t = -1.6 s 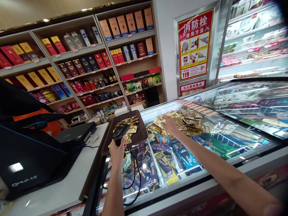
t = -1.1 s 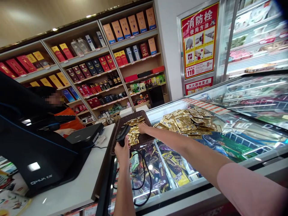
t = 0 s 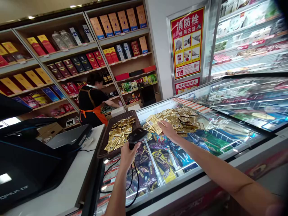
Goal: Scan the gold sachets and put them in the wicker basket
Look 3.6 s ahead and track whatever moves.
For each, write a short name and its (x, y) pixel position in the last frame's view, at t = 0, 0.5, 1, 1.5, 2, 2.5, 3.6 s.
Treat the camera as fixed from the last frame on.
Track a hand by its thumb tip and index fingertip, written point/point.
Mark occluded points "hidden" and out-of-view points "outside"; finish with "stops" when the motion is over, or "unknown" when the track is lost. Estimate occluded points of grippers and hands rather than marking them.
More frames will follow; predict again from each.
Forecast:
black barcode scanner: (136, 136) (136, 136) (135, 136) (137, 136) (133, 135) (103, 138) (106, 139)
gold sachet: (155, 124) (154, 124) (165, 119) (175, 115) hidden hidden hidden
left hand: (139, 143)/(137, 146) (139, 143)/(137, 147) (139, 142)/(137, 146) (139, 142)/(137, 145) (137, 141)/(135, 144) (107, 141)/(107, 144) (110, 141)/(110, 144)

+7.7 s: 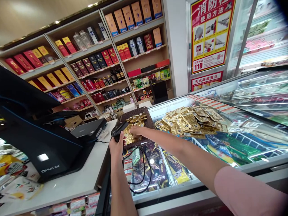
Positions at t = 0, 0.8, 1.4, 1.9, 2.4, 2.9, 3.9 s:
black barcode scanner: (119, 129) (129, 128) (148, 129) (151, 130) (153, 130) (153, 130) (146, 128)
gold sachet: (128, 130) (159, 122) (172, 123) (172, 123) (173, 122) (174, 123) (208, 110)
left hand: (124, 131)/(124, 135) (134, 132)/(132, 134) (152, 135)/(149, 139) (155, 136)/(152, 140) (156, 137)/(153, 139) (156, 137)/(153, 140) (150, 133)/(146, 136)
right hand: (129, 136)/(129, 134) (161, 124)/(163, 122) (174, 124)/(176, 123) (174, 125)/(176, 124) (174, 125)/(176, 124) (174, 125)/(176, 124) (209, 113)/(211, 112)

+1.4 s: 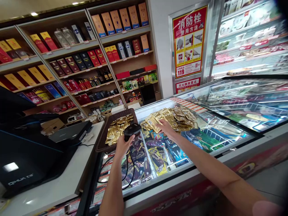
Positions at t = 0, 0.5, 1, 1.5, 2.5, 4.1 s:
black barcode scanner: (132, 130) (135, 131) (136, 131) (136, 130) (130, 129) (110, 131)
gold sachet: (154, 124) (154, 124) (155, 123) (155, 123) (184, 111) hidden
left hand: (135, 135)/(133, 139) (137, 136)/(135, 140) (138, 137)/(136, 140) (138, 137)/(136, 141) (133, 133)/(130, 136) (113, 134)/(114, 136)
right hand: (155, 124)/(158, 124) (156, 125)/(158, 124) (155, 125)/(158, 124) (155, 125)/(158, 124) (185, 114)/(187, 113) (130, 128)/(130, 125)

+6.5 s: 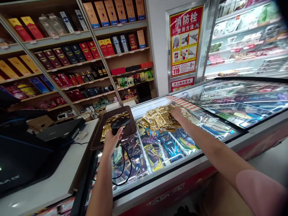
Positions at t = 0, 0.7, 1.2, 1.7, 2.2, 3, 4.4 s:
black barcode scanner: (120, 123) (93, 130) (95, 129) (123, 121) (126, 126) (107, 119) (98, 120)
gold sachet: hidden (109, 130) (116, 123) (146, 119) (144, 120) (145, 119) hidden
left hand: (123, 127)/(121, 131) (98, 132)/(98, 137) (100, 131)/(100, 136) (126, 126)/(124, 129) (129, 130)/(127, 133) (111, 124)/(111, 128) (103, 121)/(102, 127)
right hand: (166, 109)/(166, 105) (110, 129)/(111, 127) (118, 128)/(121, 124) (150, 117)/(150, 117) (149, 118)/(149, 117) (150, 118)/(150, 117) (120, 126)/(117, 128)

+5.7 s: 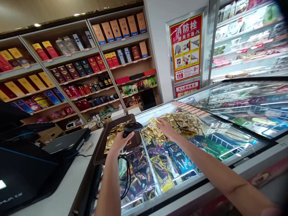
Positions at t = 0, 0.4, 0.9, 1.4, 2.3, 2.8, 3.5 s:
black barcode scanner: (132, 128) (136, 128) (132, 127) (123, 128) (99, 135) (111, 127) (142, 128)
gold sachet: (154, 125) (155, 125) (169, 119) (181, 114) hidden hidden hidden
gold sachet: hidden hidden hidden hidden hidden (131, 123) (160, 123)
left hand: (134, 132)/(131, 137) (140, 132)/(136, 137) (136, 132)/(132, 136) (128, 130)/(123, 136) (105, 135)/(103, 140) (114, 131)/(111, 137) (146, 133)/(142, 136)

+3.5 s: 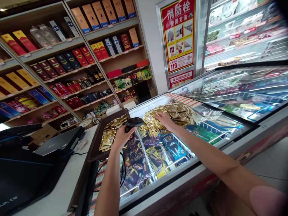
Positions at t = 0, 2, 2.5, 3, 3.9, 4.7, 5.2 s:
black barcode scanner: (133, 123) (111, 125) (97, 129) (102, 127) (110, 119) (117, 119) (113, 118)
gold sachet: (152, 116) (161, 107) hidden hidden hidden hidden hidden
gold sachet: hidden hidden (120, 122) (119, 125) (134, 111) (134, 113) hidden
left hand: (137, 128)/(134, 131) (116, 127)/(113, 132) (102, 130)/(102, 136) (106, 128)/(106, 132) (115, 122)/(112, 127) (120, 123)/(117, 127) (117, 122)/(113, 127)
right hand: (153, 115)/(155, 118) (160, 106)/(161, 106) (124, 124)/(122, 119) (122, 123)/(122, 125) (136, 116)/(136, 112) (136, 116)/(136, 113) unknown

